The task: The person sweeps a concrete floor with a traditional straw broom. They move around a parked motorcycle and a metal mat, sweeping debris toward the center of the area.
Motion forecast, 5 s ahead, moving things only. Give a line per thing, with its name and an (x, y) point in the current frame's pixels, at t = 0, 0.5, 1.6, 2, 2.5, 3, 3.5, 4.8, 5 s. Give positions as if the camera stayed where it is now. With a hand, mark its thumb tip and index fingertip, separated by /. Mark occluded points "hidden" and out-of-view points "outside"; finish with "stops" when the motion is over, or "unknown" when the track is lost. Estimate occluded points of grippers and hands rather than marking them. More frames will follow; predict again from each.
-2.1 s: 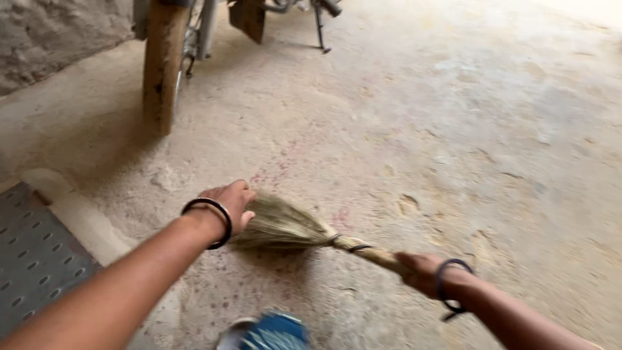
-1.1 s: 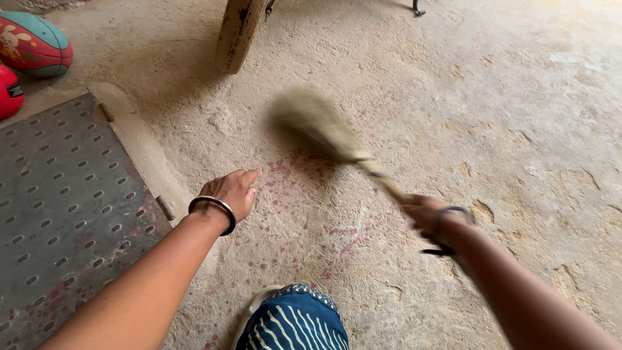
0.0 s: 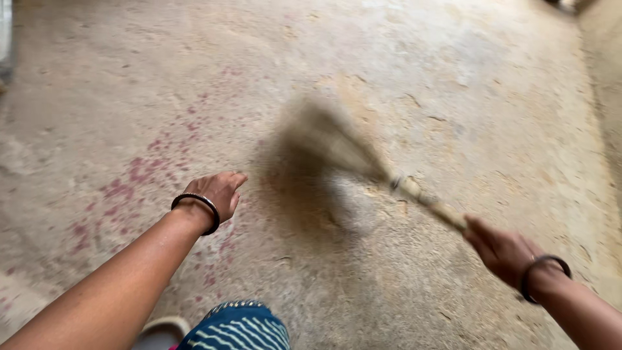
straw broom: (406, 190) (468, 170) (459, 181) (503, 254) (506, 211) (523, 289) (533, 232) (508, 149) (490, 179)
left hand: (234, 196)/(242, 178) (295, 161)/(295, 150) (356, 148)/(357, 140) (354, 160)/(359, 147) (356, 162)/(359, 152) (341, 157)/(340, 149) (356, 136)/(348, 122) (325, 115)/(325, 105) (324, 116)/(323, 107)
right hand: (468, 237)/(465, 223) (525, 222)/(527, 207) (446, 200)/(435, 203) (480, 251)/(471, 245) (498, 234)/(483, 228) (543, 294)/(534, 285) (520, 247)/(503, 243) (503, 181)/(493, 189) (472, 188)/(468, 194)

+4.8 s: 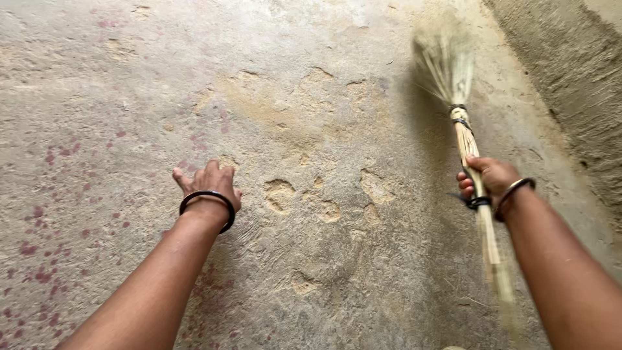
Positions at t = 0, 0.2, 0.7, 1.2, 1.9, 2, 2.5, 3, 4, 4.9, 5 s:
straw broom: (461, 122) (458, 164) (377, 242) (343, 189) (419, 247) (404, 246) (400, 161) (314, 153) (240, 201) (169, 191) (135, 182)
left hand: (236, 192)/(228, 174) (235, 196)/(227, 179) (204, 168)/(193, 141) (191, 178)/(178, 147) (154, 210)/(132, 174) (151, 213)/(128, 178) (138, 210)/(110, 178) (127, 208)/(108, 180) (65, 234)/(48, 201) outside outside
right hand: (472, 161)/(465, 173) (445, 183)/(442, 189) (451, 266)/(438, 244) (415, 220)/(412, 200) (386, 254)/(382, 260) (364, 264)/(362, 270) (375, 216)/(382, 216) (351, 214)/(361, 220) (318, 226)/(335, 218) (239, 203)/(250, 196) (206, 206)/(226, 202)

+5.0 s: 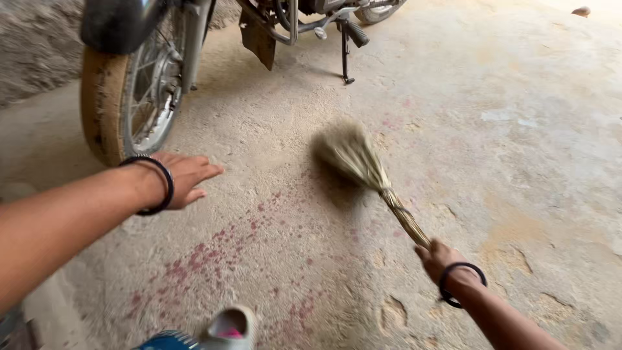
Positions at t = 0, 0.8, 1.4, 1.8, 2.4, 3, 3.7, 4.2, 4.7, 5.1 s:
straw broom: (390, 198) (386, 161) (397, 205) (377, 242) (430, 217) (336, 212) (170, 182) (317, 165) (411, 174) (496, 222)
left hand: (201, 196)/(219, 169) (226, 224)/(236, 200) (238, 237)/(249, 215) (267, 239)/(281, 217) (293, 247)/(304, 228) (220, 243)/(230, 220) (151, 222)/(167, 198) (191, 212)/(210, 189) (253, 206)/(275, 186) (304, 216)/(327, 202)
right hand: (418, 248)/(430, 258) (390, 195)/(395, 213) (430, 261)/(439, 275) (444, 305)/(449, 309) (477, 299)/(481, 304) (395, 268)/(404, 254) (225, 214)/(233, 211) (356, 201)/(361, 200) (449, 231)/(459, 246) (539, 291)/(555, 294)

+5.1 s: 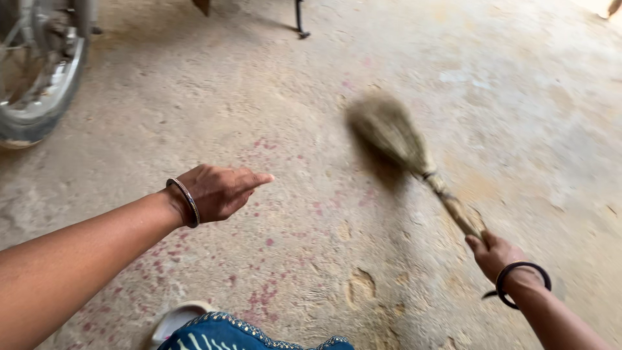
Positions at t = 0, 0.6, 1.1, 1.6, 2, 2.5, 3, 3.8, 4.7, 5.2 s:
straw broom: (434, 182) (509, 237) (562, 273) (576, 234) (562, 266) (578, 296) (577, 243) (592, 295) (602, 251) (551, 183)
left hand: (246, 190)/(271, 173) (313, 206)/(336, 194) (349, 186)/(365, 178) (381, 174)/(395, 138) (398, 168)/(399, 165) (399, 165)/(402, 161) (395, 165)/(398, 164) (395, 160)/(397, 159) (406, 174)/(408, 159) (408, 160)/(410, 146)
right hand: (469, 240)/(480, 241) (573, 317)/(589, 330) outside (599, 307)/(599, 325) (533, 302)/(523, 311) (550, 298)/(534, 301) (541, 265)/(525, 264) (553, 282)/(547, 281) (578, 277)/(562, 275) (555, 237)/(553, 255)

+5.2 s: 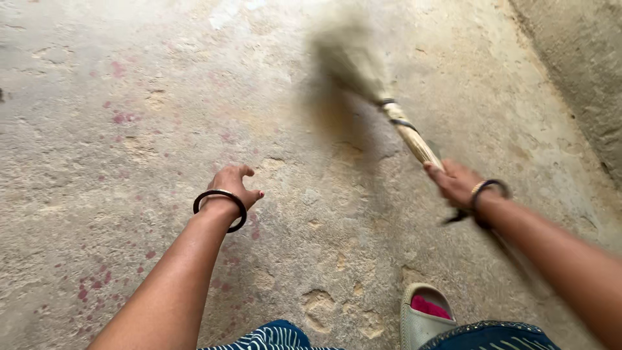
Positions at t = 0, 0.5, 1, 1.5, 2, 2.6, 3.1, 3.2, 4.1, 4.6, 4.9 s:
straw broom: (394, 113) (369, 139) (299, 212) (243, 215) (201, 157) (227, 196) (335, 131) (363, 179) (322, 174) (363, 170) (355, 214)
left hand: (261, 195)/(250, 174) (209, 208)/(191, 182) (179, 233)/(160, 206) (156, 246)/(133, 216) (111, 263)/(86, 233) (137, 256)/(112, 223) (180, 240)/(164, 207) (186, 237)/(173, 206) (185, 246)/(177, 211) (183, 245)/(169, 213) (132, 242)/(123, 218)
right hand: (430, 166)/(437, 179) (440, 161)/(455, 162) (378, 213)/(385, 209) (329, 222)/(341, 211) (281, 194)/(295, 190) (304, 202)/(317, 196) (322, 182)/(307, 195) (322, 214)/(307, 225) (305, 211)/(299, 223) (332, 183)/(322, 194) (322, 209)/(315, 217)

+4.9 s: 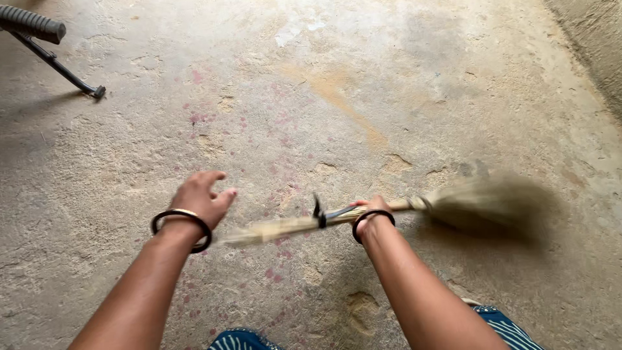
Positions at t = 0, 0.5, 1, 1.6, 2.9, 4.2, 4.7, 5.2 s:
straw broom: (408, 204) (433, 194) (488, 192) (526, 194) (478, 157) (300, 138) (267, 147) (234, 127)
left hand: (233, 196)/(224, 178) (212, 200)/(202, 182) (250, 189)/(238, 173) (283, 173)/(275, 158) (258, 187)/(247, 170) (199, 204)/(185, 184) (168, 216)/(150, 200) (115, 238)/(88, 218)
right hand: (376, 197)/(370, 204) (413, 176)/(401, 184) (462, 184)/(456, 187) (495, 181)/(488, 184) (457, 163)/(456, 166) (337, 157)/(337, 150) (316, 149)/(304, 139) (275, 133)/(271, 128)

